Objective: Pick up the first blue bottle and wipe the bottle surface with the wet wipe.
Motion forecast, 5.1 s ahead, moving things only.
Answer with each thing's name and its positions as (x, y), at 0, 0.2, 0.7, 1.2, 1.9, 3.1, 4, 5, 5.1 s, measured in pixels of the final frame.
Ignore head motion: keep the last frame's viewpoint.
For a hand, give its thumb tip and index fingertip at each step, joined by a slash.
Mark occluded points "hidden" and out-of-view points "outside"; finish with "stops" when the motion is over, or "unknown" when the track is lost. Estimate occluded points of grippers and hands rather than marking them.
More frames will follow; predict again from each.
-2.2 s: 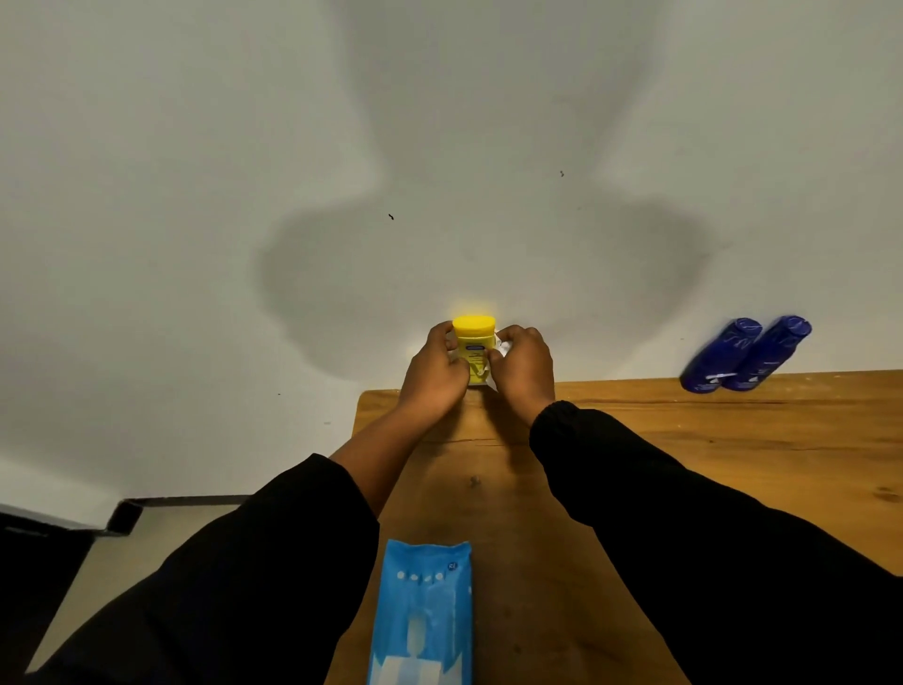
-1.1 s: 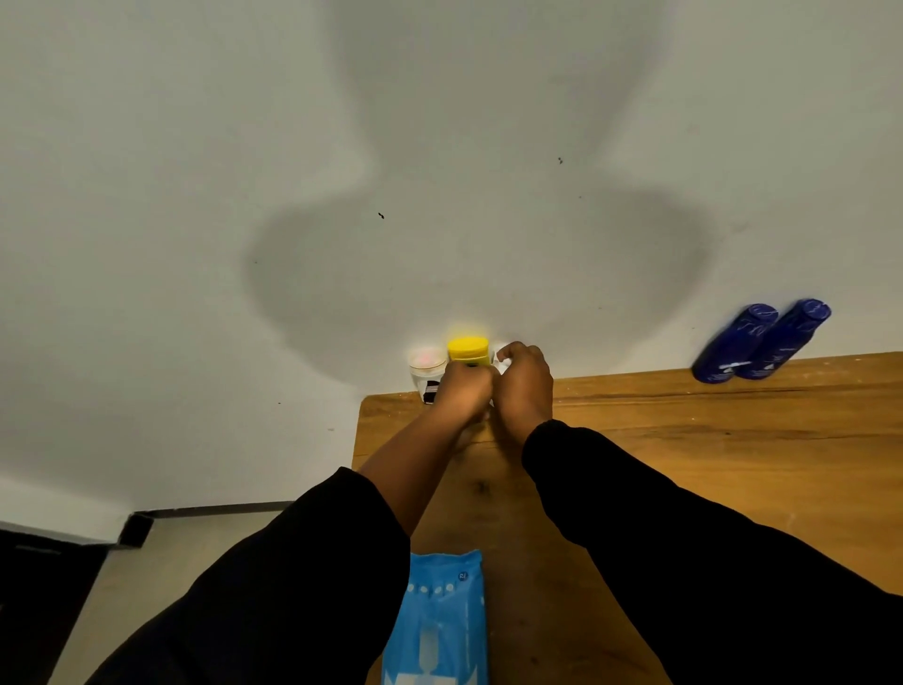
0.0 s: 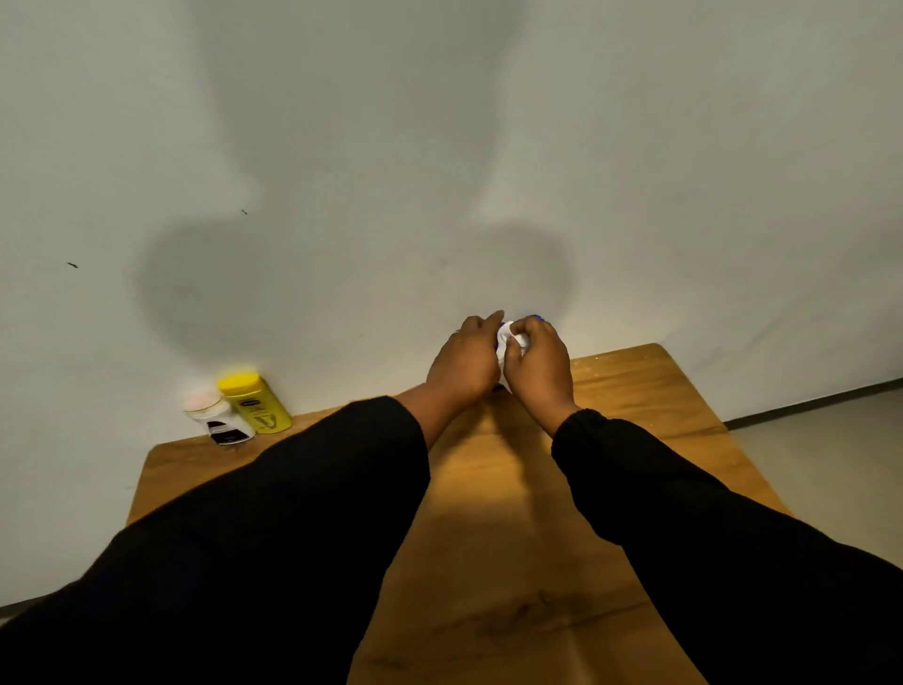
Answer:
small blue lotion bottle: (493, 344) (499, 342) (478, 352) (301, 116) hidden hidden hidden hidden hidden
white wet wipe: (508, 346) (517, 360) (508, 351) (354, 97) hidden hidden hidden hidden hidden
left hand: (503, 366)/(497, 311) (505, 359)/(501, 323) (485, 355)/(468, 321) outside unknown
right hand: (512, 335)/(510, 327) (524, 347)/(521, 336) (513, 339)/(510, 327) (363, 46)/outside unknown

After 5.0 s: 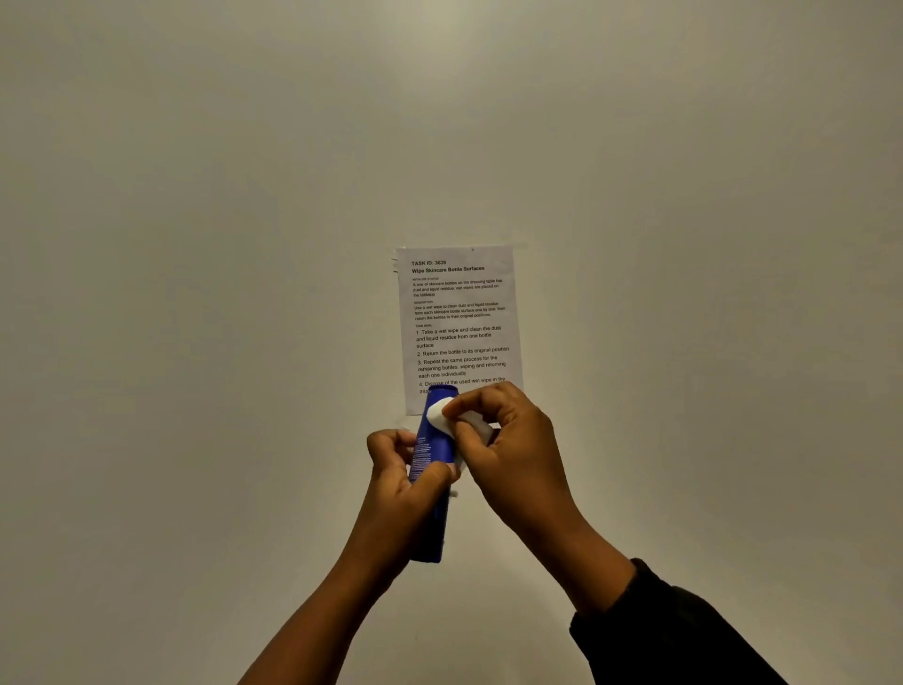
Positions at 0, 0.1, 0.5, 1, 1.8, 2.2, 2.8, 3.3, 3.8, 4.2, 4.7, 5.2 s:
small blue lotion bottle: (433, 470) (433, 462) (436, 458) (434, 453) (437, 434) (427, 435) (434, 428) (439, 422) (442, 425) (436, 435) (439, 426) (439, 424)
white wet wipe: (449, 417) (450, 418) (449, 394) (440, 411) (467, 388) (441, 405) (481, 379) (507, 356) (468, 379) (450, 395) (469, 379) (480, 361)
left hand: (458, 462)/(422, 441) (465, 454)/(421, 427) (491, 471)/(422, 404) (425, 440)/(436, 434) (430, 430)/(436, 405) (439, 428)/(422, 397) (439, 433)/(441, 407) (441, 453)/(443, 407) (445, 456)/(445, 409) (444, 456)/(446, 412) (446, 455)/(445, 408) (448, 451)/(442, 402)
right hand: (448, 417)/(449, 407) (445, 419)/(444, 403) (438, 412)/(443, 384) (433, 417)/(436, 404) (462, 388)/(463, 384) (438, 414)/(438, 400) (470, 380)/(474, 370) (510, 342)/(520, 316) (471, 371)/(458, 360) (452, 398)/(445, 388) (473, 385)/(471, 375) (475, 353)/(474, 337)

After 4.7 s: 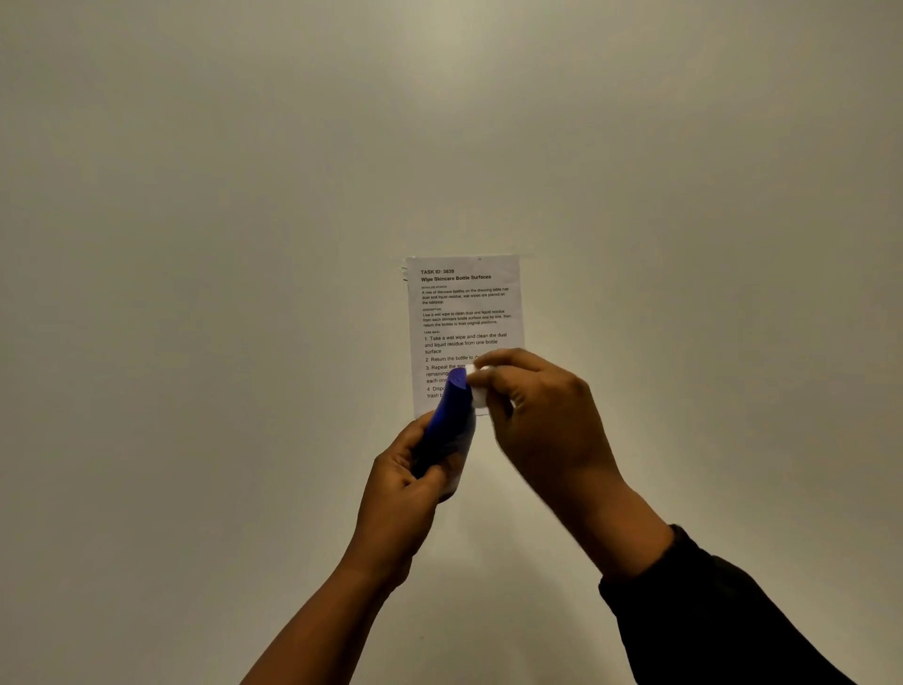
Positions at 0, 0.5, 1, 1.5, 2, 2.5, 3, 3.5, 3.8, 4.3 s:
small blue lotion bottle: (447, 428) (447, 426) (448, 427) (441, 463) (439, 462) (450, 463) (467, 475) (490, 492) (518, 540) outside
white wet wipe: (476, 384) (486, 367) (475, 374) (501, 377) (479, 387) (474, 380) (489, 392) (537, 451) (560, 555) outside
left hand: (454, 456)/(453, 411) (456, 452)/(450, 406) (455, 459)/(455, 412) (457, 465)/(457, 444) (449, 443)/(470, 457) (447, 437)/(465, 435) (466, 449)/(477, 446) (489, 477)/(494, 464) (512, 537)/(501, 514) outside
right hand: (480, 389)/(477, 380) (481, 359)/(480, 344) (472, 372)/(461, 357) (490, 376)/(496, 349) (479, 375)/(484, 354) (470, 383)/(473, 365) (480, 393)/(485, 378) (543, 431)/(526, 425) (548, 526)/(541, 524) outside

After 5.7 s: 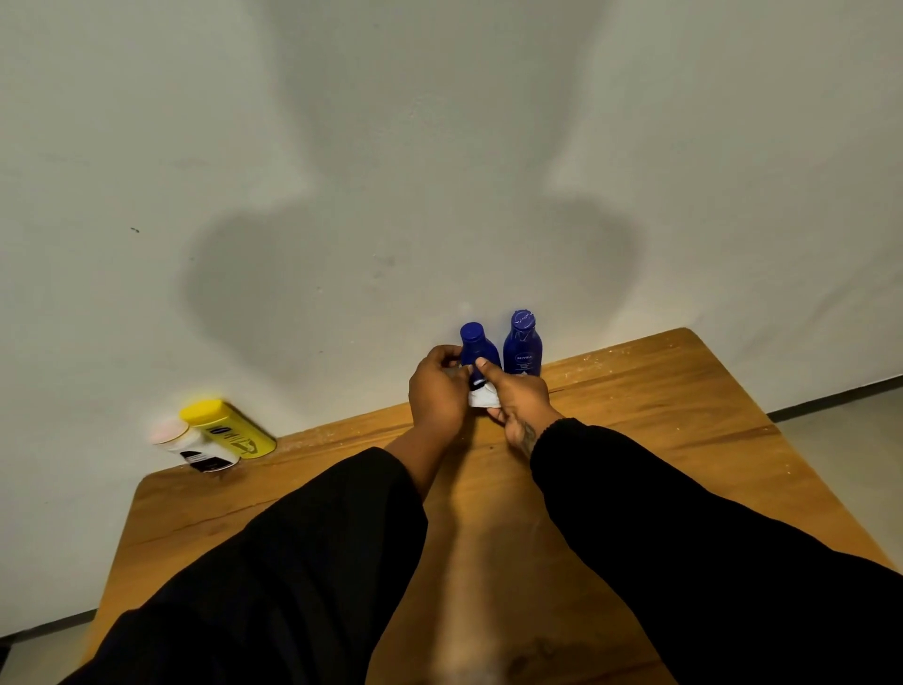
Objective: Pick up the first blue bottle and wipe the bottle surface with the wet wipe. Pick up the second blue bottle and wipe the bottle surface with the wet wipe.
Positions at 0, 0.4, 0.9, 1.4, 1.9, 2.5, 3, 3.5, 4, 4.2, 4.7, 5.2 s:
larger blue Nivea bottle: (522, 347) (522, 347) (533, 346) (542, 357) (138, 83) hidden hidden hidden hidden hidden hidden hidden
white wet wipe: (484, 397) (491, 406) (528, 408) (582, 370) hidden hidden hidden hidden hidden hidden hidden hidden
left hand: (460, 366)/(459, 351) (459, 363)/(447, 353) (530, 344)/(529, 313) (553, 358)/(559, 313) unknown
right hand: (477, 361)/(497, 370) (485, 369)/(504, 375) (535, 378)/(532, 377) (586, 355)/(589, 340) unknown

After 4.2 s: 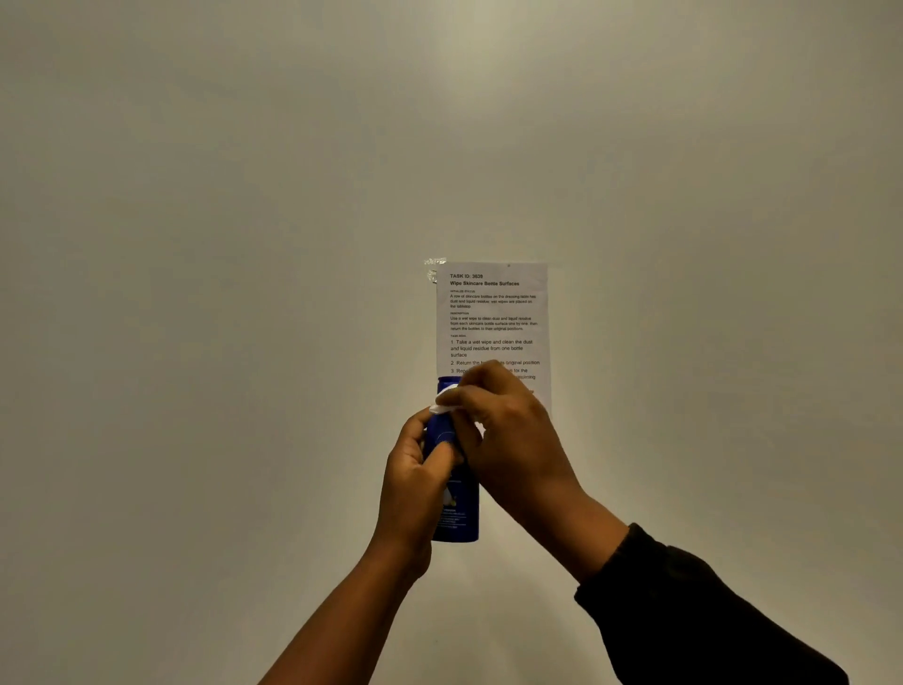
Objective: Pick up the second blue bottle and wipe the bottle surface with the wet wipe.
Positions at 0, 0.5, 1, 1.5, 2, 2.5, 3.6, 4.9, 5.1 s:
larger blue Nivea bottle: (454, 460) (455, 455) (472, 451) (471, 454) (469, 453) (475, 446) (470, 431) (462, 430) (476, 422)
white wet wipe: (446, 404) (468, 398) (476, 385) (495, 389) (474, 384) (506, 376) (514, 398) (476, 390) (495, 374)
left hand: (453, 438)/(449, 407) (477, 447)/(452, 421) (478, 436)/(478, 415) (498, 440)/(477, 413) (503, 445)/(463, 412) (488, 431)/(490, 410) (477, 433)/(465, 394) (481, 435)/(474, 399) (486, 440)/(481, 403)
right hand: (449, 413)/(446, 400) (469, 415)/(462, 397) (472, 412)/(473, 391) (485, 404)/(489, 388) (478, 402)/(477, 386) (503, 387)/(501, 376) (501, 385)/(503, 378) (490, 406)/(484, 392) (504, 383)/(497, 372)

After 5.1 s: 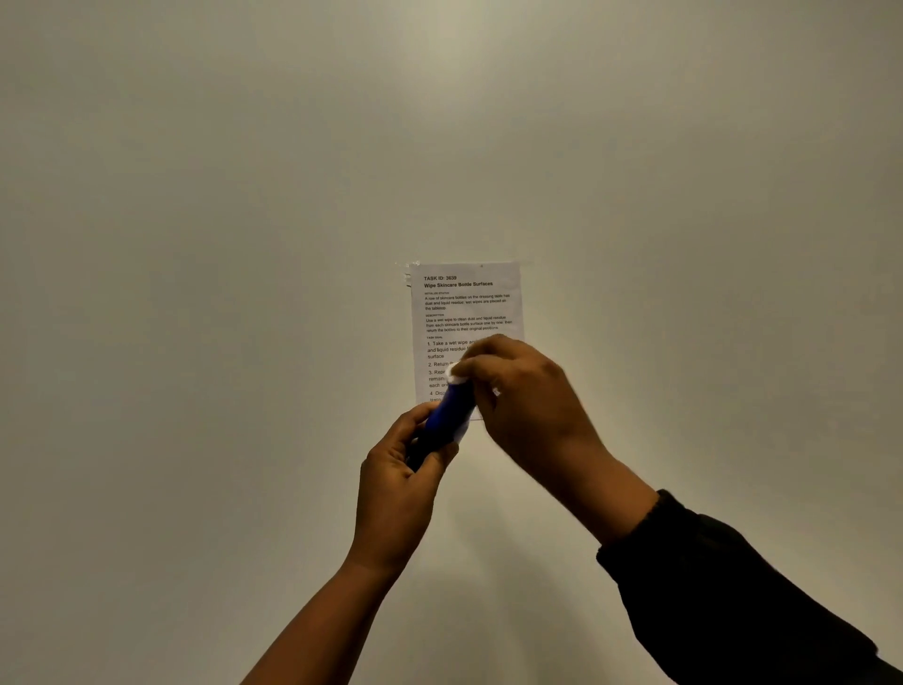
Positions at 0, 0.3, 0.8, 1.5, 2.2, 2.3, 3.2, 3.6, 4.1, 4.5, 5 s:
larger blue Nivea bottle: (443, 422) (444, 420) (446, 422) (443, 458) (462, 452) (461, 450) (439, 449) (448, 446) (455, 442) (449, 433) (454, 418)
white wet wipe: (457, 374) (480, 362) (467, 367) (494, 369) (472, 371) (461, 374) (451, 384) (456, 379) (472, 377) (468, 383) (480, 369)
left hand: (452, 440)/(445, 404) (454, 435)/(446, 401) (453, 441)/(449, 402) (470, 426)/(446, 398) (447, 419)/(467, 416) (446, 417)/(461, 410) (473, 435)/(435, 411) (457, 425)/(462, 407) (465, 426)/(460, 395) (463, 430)/(447, 393) (470, 435)/(461, 398)
right hand: (466, 384)/(459, 373) (484, 356)/(475, 344) (476, 368)/(466, 362) (494, 366)/(488, 358) (473, 378)/(468, 374) (460, 388)/(456, 383) (452, 399)/(448, 387) (457, 396)/(455, 387) (470, 389)/(466, 382) (473, 393)/(468, 386) (489, 375)/(481, 362)

